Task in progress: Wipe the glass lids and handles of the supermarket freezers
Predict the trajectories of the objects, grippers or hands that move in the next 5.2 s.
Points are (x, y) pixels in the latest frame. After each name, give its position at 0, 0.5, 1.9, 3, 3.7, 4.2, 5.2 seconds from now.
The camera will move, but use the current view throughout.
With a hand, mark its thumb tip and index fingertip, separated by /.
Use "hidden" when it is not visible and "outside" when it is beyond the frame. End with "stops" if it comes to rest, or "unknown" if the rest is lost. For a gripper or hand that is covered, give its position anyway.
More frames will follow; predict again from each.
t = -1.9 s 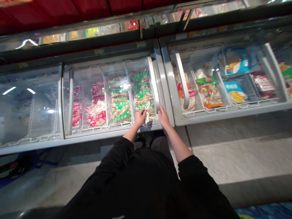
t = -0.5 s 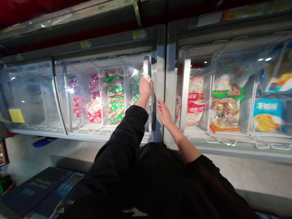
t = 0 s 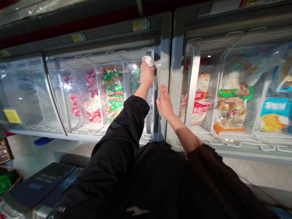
white cleaning wipe: (149, 61) (149, 114) (154, 69) (154, 116) (154, 140) (179, 128) (182, 81)
left hand: (151, 66)/(147, 63) (151, 117)/(146, 110) (153, 122)/(154, 111) (144, 133)/(151, 125) (145, 134)/(151, 124) (161, 135)/(165, 125) (178, 116)/(179, 105)
right hand: (159, 98)/(159, 84) (161, 112)/(160, 99) (152, 80)/(150, 72) (154, 127)/(151, 119) (154, 143)/(156, 138) (185, 132)/(191, 123) (184, 84)/(189, 77)

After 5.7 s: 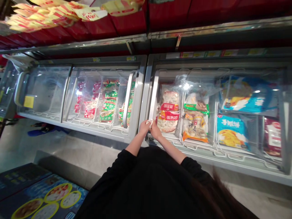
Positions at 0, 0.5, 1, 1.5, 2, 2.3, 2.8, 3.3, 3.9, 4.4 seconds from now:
white cleaning wipe: (150, 123) (143, 105) (147, 101) (150, 97) (147, 116) (145, 122) (160, 138) (147, 136) (155, 135) (221, 146)
left hand: (151, 120)/(151, 120) (143, 105)/(143, 101) unknown
right hand: (150, 127)/(151, 118) (148, 116)/(152, 107) (149, 108)/(151, 100) (149, 110)/(151, 101) (153, 133)/(154, 125) (159, 142)/(158, 134) (186, 160)/(184, 151) (177, 153)/(175, 144) (189, 154)/(186, 144) (244, 165)/(237, 155)

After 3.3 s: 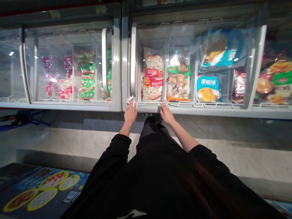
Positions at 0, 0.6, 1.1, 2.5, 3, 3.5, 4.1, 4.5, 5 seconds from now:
white cleaning wipe: (131, 101) (140, 98) (199, 98) (172, 88) (158, 74) (140, 66) (142, 40) (180, 55) (189, 40)
left hand: (137, 110)/(137, 103) (151, 107)/(147, 99) (207, 112)/(204, 102) (169, 99)/(172, 92) (168, 86)/(163, 77) (152, 73)/(147, 66) (150, 48)/(148, 40) (180, 63)/(183, 56) (187, 51)/(192, 44)
right hand: (161, 111)/(159, 104) (172, 109)/(169, 102) (217, 109)/(212, 103) (180, 90)/(177, 87) (181, 80)/(183, 71) (190, 68)/(192, 59) (189, 70)/(193, 57) (189, 69)/(192, 58) (196, 68)/(203, 56)

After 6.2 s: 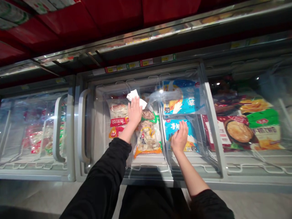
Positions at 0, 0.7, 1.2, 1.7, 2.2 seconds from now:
white cleaning wipe: (136, 99) (150, 98) (165, 100) (150, 138) (104, 143)
left hand: (142, 106)/(140, 98) (154, 108)/(155, 99) (162, 112)/(167, 104) (147, 149)/(151, 139) (111, 154)/(109, 144)
right hand: (178, 131)/(180, 121) (179, 131)/(182, 121) (180, 131)/(179, 121) (173, 132)/(177, 122) (156, 137)/(167, 132)

